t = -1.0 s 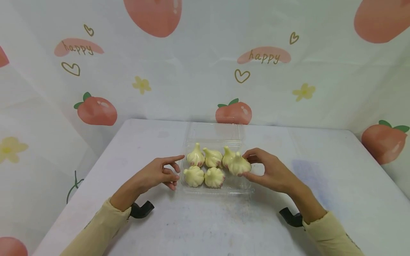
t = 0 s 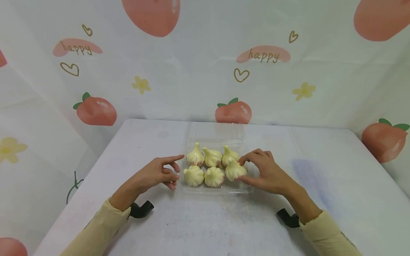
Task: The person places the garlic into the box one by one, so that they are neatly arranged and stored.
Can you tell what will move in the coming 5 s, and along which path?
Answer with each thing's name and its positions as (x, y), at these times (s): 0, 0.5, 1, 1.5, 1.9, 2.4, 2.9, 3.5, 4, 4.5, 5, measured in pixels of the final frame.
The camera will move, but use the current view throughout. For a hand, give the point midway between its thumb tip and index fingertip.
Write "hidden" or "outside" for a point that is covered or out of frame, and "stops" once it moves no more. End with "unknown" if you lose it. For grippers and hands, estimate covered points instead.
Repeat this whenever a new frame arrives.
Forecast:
clear plastic clamshell box: (215, 165) (215, 165) (215, 165) (215, 165) (215, 165) (215, 165) (215, 163) (215, 160) (215, 150) (215, 146) (213, 148)
left hand: (179, 168) (179, 168) (180, 168) (179, 162) (176, 140) (184, 131) (186, 130) (187, 121) (188, 114) (183, 99) (177, 101)
right hand: (238, 175) (236, 179) (237, 179) (245, 172) (247, 172) (248, 176) (248, 176) (247, 175) (247, 170) (247, 167) (260, 130)

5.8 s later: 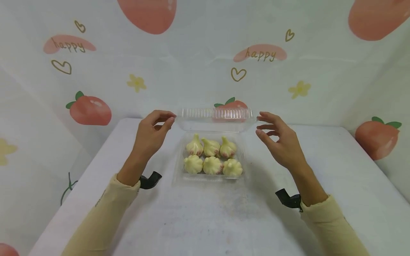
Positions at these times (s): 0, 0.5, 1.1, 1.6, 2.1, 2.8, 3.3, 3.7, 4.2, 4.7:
left hand: (171, 117) (172, 128) (171, 135) (173, 137) (176, 143) (178, 149) stops
right hand: (257, 122) (257, 129) (256, 135) (257, 141) (257, 147) (258, 154) (257, 156) (257, 159) (257, 159) (255, 155)

